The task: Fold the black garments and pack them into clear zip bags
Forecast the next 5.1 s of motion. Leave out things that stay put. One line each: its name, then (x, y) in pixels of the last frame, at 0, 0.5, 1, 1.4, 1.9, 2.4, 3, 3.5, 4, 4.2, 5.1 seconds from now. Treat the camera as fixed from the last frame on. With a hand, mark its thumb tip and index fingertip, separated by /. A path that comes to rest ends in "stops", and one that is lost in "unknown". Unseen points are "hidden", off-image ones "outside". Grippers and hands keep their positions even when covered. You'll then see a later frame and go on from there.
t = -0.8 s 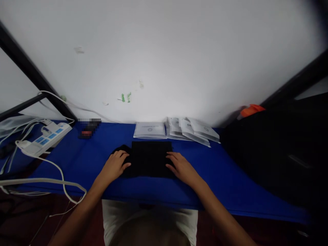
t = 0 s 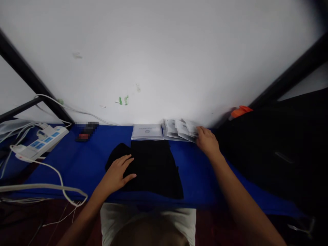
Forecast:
black fabric garment: hidden hidden hidden hidden hidden hidden hidden (149, 167) (155, 175) (153, 169) (145, 169)
frosted zip bag with logo: (196, 130) (176, 130) (148, 158) (147, 157) (140, 156) (152, 156) (155, 156) (152, 154) (150, 130) stops
left hand: (135, 174)/(134, 159) (138, 178)/(130, 154) (129, 166)/(132, 166) (153, 170)/(157, 165) (159, 169)/(164, 171) (129, 165)/(132, 166) (144, 162)/(146, 164) (138, 159)/(144, 159) (140, 134)/(142, 132) (150, 142)/(148, 135) (125, 166)/(131, 151)
right hand: (198, 137)/(196, 129) (173, 143)/(167, 138) (168, 166)/(161, 161) (168, 168)/(162, 166) (166, 170)/(159, 170) (178, 163)/(173, 163) (157, 176)/(144, 169) (151, 174)/(145, 171) (161, 191)/(150, 184) (166, 178)/(153, 176) (174, 176)/(160, 173)

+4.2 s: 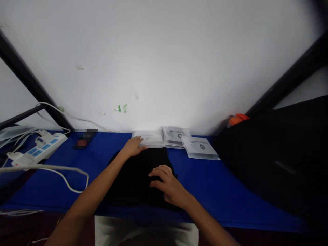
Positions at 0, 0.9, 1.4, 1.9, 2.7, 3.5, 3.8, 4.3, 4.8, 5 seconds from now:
black fabric garment: (150, 179) (142, 178) (138, 174) (143, 166) (143, 175) (141, 189) stops
frosted zip bag with logo: (200, 147) (200, 147) (200, 147) (200, 147) (200, 147) (187, 147) (149, 169) (135, 164) (148, 166) (149, 167)
left hand: (148, 149)/(146, 142) (122, 174)/(128, 159) (110, 166)/(113, 157) (126, 150)/(127, 148) (122, 178)/(119, 176) (131, 182)/(123, 161) (131, 178)/(138, 173) (149, 176)/(151, 172) (127, 173)/(127, 174) (136, 179)/(137, 179)
right hand: (164, 188)/(150, 186) (173, 186)/(158, 183) (178, 171)/(164, 164) (166, 153)/(164, 151) (163, 183)/(165, 183) (183, 153)/(178, 148) (144, 175)/(140, 171) (161, 177)/(154, 177) (176, 171)/(168, 171) (175, 174)/(166, 171)

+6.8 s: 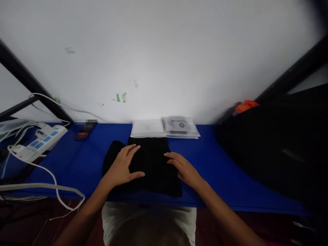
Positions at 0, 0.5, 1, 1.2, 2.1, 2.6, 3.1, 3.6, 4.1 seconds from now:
black fabric garment: (149, 164) (143, 164) (143, 157) (142, 160) (138, 170) (141, 179) stops
left hand: (136, 165)/(137, 146) (122, 161)/(127, 151) (126, 135)/(127, 135) (126, 140)/(122, 137) (120, 170)/(120, 169) (138, 167)/(130, 150) (140, 172)/(131, 155) stops
right hand: (175, 166)/(166, 164) (170, 172)/(164, 160) (163, 139)/(164, 141) (165, 138)/(164, 136) (171, 173)/(166, 176) (145, 169)/(150, 155) (148, 174)/(153, 158) (149, 173)/(154, 157) (161, 162)/(159, 153)

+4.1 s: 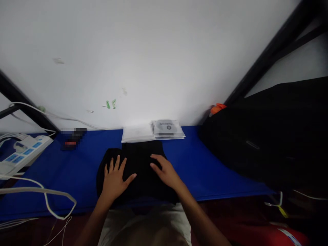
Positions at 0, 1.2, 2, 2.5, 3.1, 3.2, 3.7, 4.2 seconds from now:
frosted zip bag with logo: (168, 127) (138, 152) (129, 164) (142, 160) (147, 165) (147, 164) (147, 164) (149, 159)
left hand: (133, 173)/(125, 158) (129, 170)/(125, 161) (142, 173)/(147, 175) (117, 170)/(121, 171) (136, 177)/(138, 177) (137, 174)/(138, 175) (137, 181)/(145, 166) (131, 154)/(139, 146)
right hand: (153, 163)/(151, 154) (149, 155)/(141, 149) (154, 173)/(146, 173) (165, 163)/(160, 164) (175, 169)/(167, 165) (172, 174)/(163, 169) (146, 182)/(137, 167) (157, 195)/(145, 188)

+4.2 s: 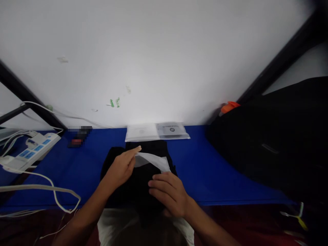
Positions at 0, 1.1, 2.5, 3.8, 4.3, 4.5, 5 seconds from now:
black fabric garment: (146, 179) (149, 166) (140, 167) (138, 171) (138, 174) stops
frosted zip bag with logo: (152, 161) (142, 132) stops
frosted zip bag with logo: (173, 131) (173, 131) (173, 131) (173, 131) (173, 131) (173, 129) (166, 130)
left hand: (133, 155)/(141, 147) (139, 163)/(145, 150) (129, 154)/(129, 155) (121, 175)/(118, 168) (136, 184)/(129, 164) (136, 184)/(128, 164) (137, 180)/(126, 160)
right hand: (160, 200)/(147, 191) (169, 167)/(154, 161) (162, 144)/(160, 143) (160, 192)/(164, 191) (174, 143)/(166, 133) (173, 136)/(168, 129) (170, 138)/(166, 130)

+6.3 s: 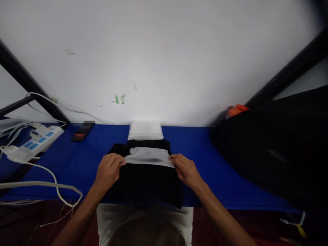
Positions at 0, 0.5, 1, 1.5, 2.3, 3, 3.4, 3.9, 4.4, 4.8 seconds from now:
black fabric garment: hidden hidden (146, 172) (147, 188) (145, 169) (140, 166) (144, 168) (146, 160) (145, 167) (144, 169)
frosted zip bag with logo: (149, 157) (148, 161) (147, 156) (145, 143) (146, 129) stops
left hand: (124, 162)/(127, 163) (139, 172)/(138, 174) (141, 168)/(143, 164) (129, 143)/(140, 136) (137, 168)/(144, 153) (109, 162)/(114, 147) (122, 166)/(129, 163) (129, 138)/(129, 137) (127, 154)/(125, 150) (121, 171)/(122, 171)
right hand: (175, 164)/(165, 164) (171, 173)/(160, 172) (149, 170)/(142, 161) (158, 207)/(146, 195) (162, 173)/(151, 165) (180, 171)/(164, 167) (168, 178)/(162, 164) (165, 141)/(166, 134) (155, 158)/(158, 154) (166, 173)/(166, 173)

